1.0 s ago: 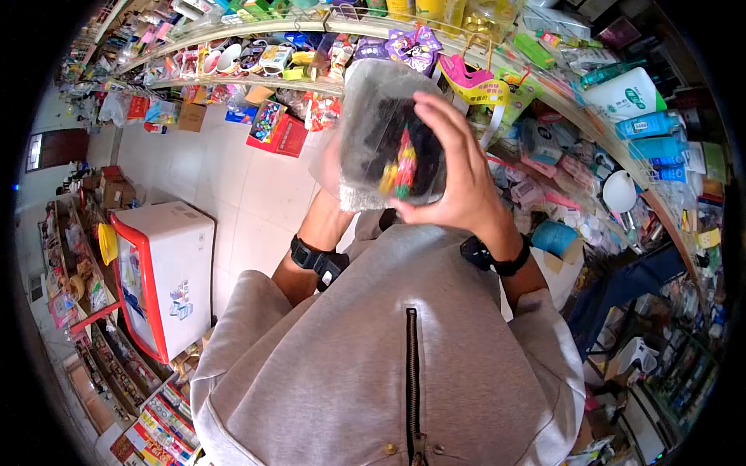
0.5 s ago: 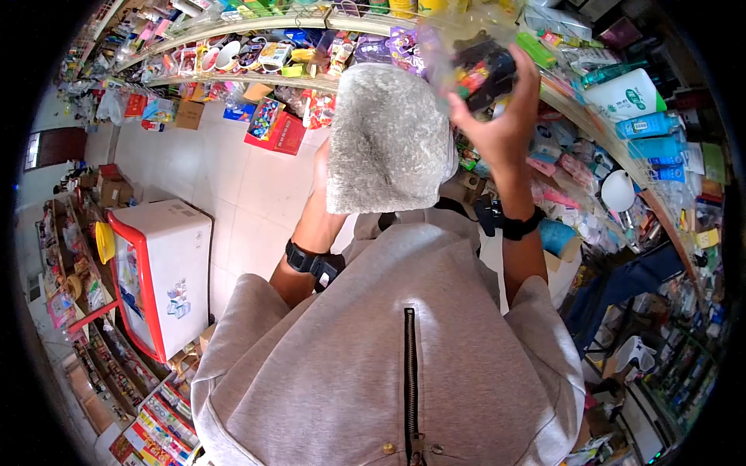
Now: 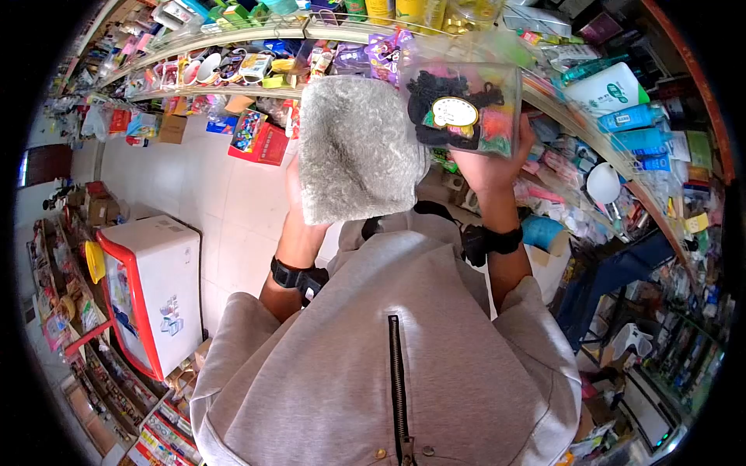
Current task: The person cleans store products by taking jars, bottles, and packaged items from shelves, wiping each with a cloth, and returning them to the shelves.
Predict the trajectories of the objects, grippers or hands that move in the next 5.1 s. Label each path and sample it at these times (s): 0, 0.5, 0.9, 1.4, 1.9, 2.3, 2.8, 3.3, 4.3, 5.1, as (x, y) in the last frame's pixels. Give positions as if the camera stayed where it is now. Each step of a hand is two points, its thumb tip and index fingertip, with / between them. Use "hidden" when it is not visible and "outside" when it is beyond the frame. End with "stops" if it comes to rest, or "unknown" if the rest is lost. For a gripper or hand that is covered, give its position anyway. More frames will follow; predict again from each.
clear plastic box of hair ties: (460, 103) (384, 134) (411, 113) (400, 125) (391, 138) (398, 136) (396, 134) (407, 136) (408, 133) (415, 123)
gray cleaning cloth: (359, 149) (349, 134) (362, 141) (352, 148) (347, 139) (338, 148) (348, 150) (339, 149) (351, 142) (352, 154)
left hand: (307, 139)/(341, 120) (329, 108)/(375, 98) (332, 117)/(373, 109) (327, 116)/(365, 111) (316, 117)/(360, 110) (313, 123)/(350, 114) (319, 118)/(356, 118) (295, 127)/(330, 112) (352, 122)/(351, 107) (314, 127)/(349, 117)
right hand: (530, 114)/(481, 80) (405, 168)/(427, 86) (396, 149)/(445, 78) (423, 167)/(407, 97) (416, 159)/(395, 126) (417, 166)/(394, 134) (401, 166)/(404, 116) (407, 170)/(428, 109) (417, 169)/(414, 112) (404, 164)/(443, 95)

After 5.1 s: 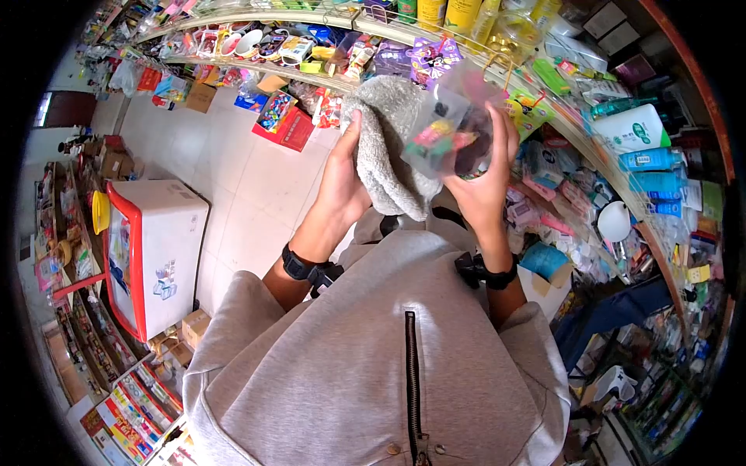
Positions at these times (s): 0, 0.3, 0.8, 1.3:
clear plastic box of hair ties: (452, 126) (416, 134) (422, 138) (435, 91)
gray cleaning cloth: (387, 144) (358, 163) (355, 157) (393, 142)
left hand: (355, 111)/(389, 109) (346, 121)/(384, 112) (338, 115)/(378, 103) (368, 102)/(404, 93)
right hand: (434, 164)/(483, 105) (413, 182)/(440, 118) (425, 175)/(455, 125) (434, 129)/(440, 105)

